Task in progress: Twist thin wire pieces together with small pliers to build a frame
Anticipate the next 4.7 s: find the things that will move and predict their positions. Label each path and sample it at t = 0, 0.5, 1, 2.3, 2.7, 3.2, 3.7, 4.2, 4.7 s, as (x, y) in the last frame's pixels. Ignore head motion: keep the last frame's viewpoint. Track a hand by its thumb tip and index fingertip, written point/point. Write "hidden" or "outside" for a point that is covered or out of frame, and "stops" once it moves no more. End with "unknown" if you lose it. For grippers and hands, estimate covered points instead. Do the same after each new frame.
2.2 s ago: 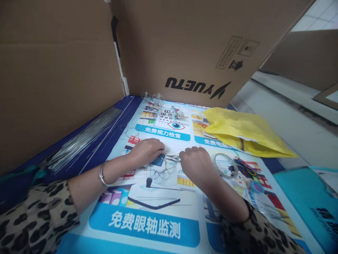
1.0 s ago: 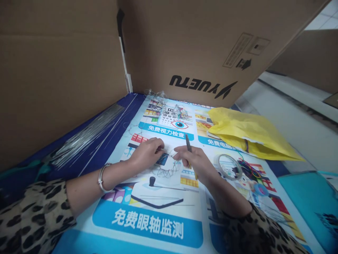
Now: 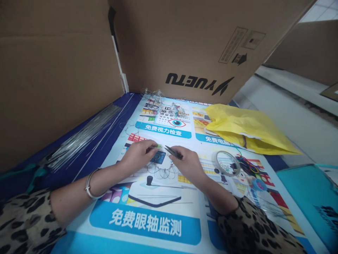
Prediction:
small pliers: (174, 152) (174, 153) (173, 154) (172, 154) (171, 152) (170, 157) (184, 145) (180, 146) (171, 155)
left hand: (157, 149)/(158, 147) (157, 153)/(156, 149) (157, 152)/(164, 152) (156, 155)/(160, 156) (153, 153)/(160, 153) (154, 155)/(161, 155) stops
right hand: (172, 156)/(169, 151) (171, 156)/(170, 155) (171, 156)/(170, 157) (169, 156)/(169, 156) (171, 156)/(175, 153) (182, 156)/(179, 158) (177, 147)/(177, 145) (176, 150)/(179, 139) (172, 161)/(179, 157)

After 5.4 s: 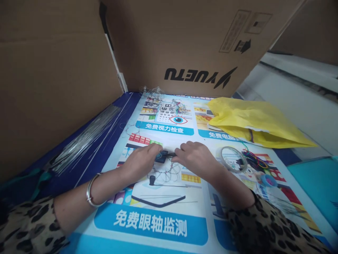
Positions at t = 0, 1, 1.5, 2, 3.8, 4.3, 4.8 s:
looped wire frame: (167, 169) (166, 172) (166, 173) (166, 174) stops
left hand: (153, 154)/(161, 151) (153, 157)/(162, 159) stops
right hand: (173, 161)/(181, 158) (173, 163)/(181, 159) (173, 165)/(181, 159) (173, 164)/(181, 160) (174, 166)/(182, 162) (176, 164)/(184, 160) (179, 165)/(186, 160)

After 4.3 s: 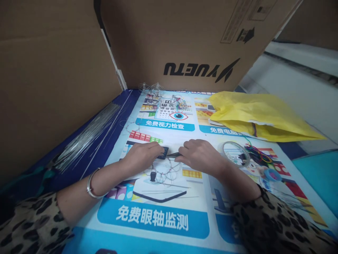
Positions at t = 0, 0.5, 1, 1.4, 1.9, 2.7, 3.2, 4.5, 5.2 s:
small pliers: (175, 155) (176, 156) (175, 160) (174, 161) (174, 159) (175, 159) (174, 158) (178, 158) (184, 145)
looped wire frame: (167, 171) (167, 172) (166, 177) (165, 178) (163, 178) (162, 177) (163, 175) (163, 168) (164, 164)
left hand: (156, 153)/(160, 154) (155, 155)/(163, 158) (160, 161)/(165, 161) (160, 162)/(168, 161) (159, 158)/(166, 159) (161, 158)/(164, 159) (162, 159)/(163, 160) (157, 148)/(158, 149) (163, 191)/(166, 194)
right hand: (177, 159)/(184, 155) (179, 161)/(186, 156) (179, 166)/(185, 158) (177, 168)/(186, 160) (176, 166)/(185, 159) (178, 163)/(185, 157) (175, 165)/(184, 159) (176, 161)/(178, 158) (179, 150)/(180, 146)

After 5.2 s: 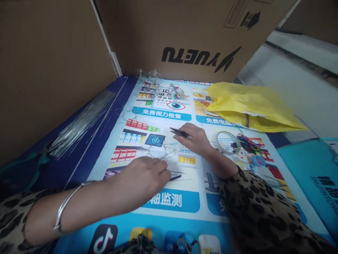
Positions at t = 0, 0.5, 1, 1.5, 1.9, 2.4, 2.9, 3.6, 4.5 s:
small pliers: (181, 133) (180, 134) (179, 135) (179, 134) (179, 133) (178, 134) (184, 129) (184, 131) (177, 115)
short thin wire piece: hidden hidden hidden hidden hidden (167, 179) (165, 161) (167, 131) (170, 113)
left hand: (160, 174)/(162, 177) (153, 176)/(160, 177) (155, 180)/(156, 182) (163, 181)/(159, 186) (164, 187)/(161, 189) (163, 182)/(158, 187) (161, 166)/(158, 170) (159, 132)/(160, 135) (166, 117)/(166, 119)
right hand: (175, 138)/(177, 134) (174, 138)/(177, 136) (174, 139)/(176, 136) (174, 138)/(176, 136) (173, 138)/(175, 136) (173, 139)/(176, 136) (179, 134)/(179, 136) (180, 136)/(181, 137) (177, 119)/(178, 120)

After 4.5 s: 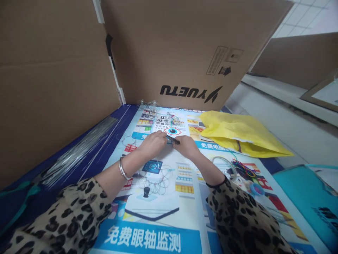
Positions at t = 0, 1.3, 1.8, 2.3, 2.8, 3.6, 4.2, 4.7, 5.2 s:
small pliers: (173, 140) (175, 136) (176, 136) (180, 134) (182, 134) (182, 134) (181, 133) (180, 133) (178, 136)
left hand: (164, 143)/(163, 144) (161, 139)/(162, 141) (163, 139)/(164, 142) (167, 138)/(167, 139) (171, 137)/(168, 138) (172, 137)/(168, 138) (173, 137)/(168, 138) (172, 137)/(167, 138) (171, 135)/(170, 137)
right hand: (174, 144)/(174, 145) (174, 142)/(172, 141) (174, 141)/(173, 142) (174, 139)/(173, 138) stops

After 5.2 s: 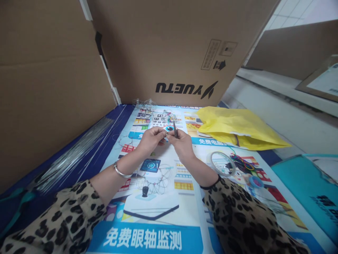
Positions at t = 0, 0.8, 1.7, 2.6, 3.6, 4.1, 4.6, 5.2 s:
small pliers: (175, 133) (173, 137) (169, 140) (168, 141) stops
short thin wire piece: (166, 135) (160, 133) (161, 137) (160, 136) (162, 136) stops
left hand: (168, 132)/(167, 134) (158, 127)/(156, 130) (162, 132)/(159, 134) (161, 130)/(159, 132) (162, 130)/(161, 132) (163, 131)/(162, 133) stops

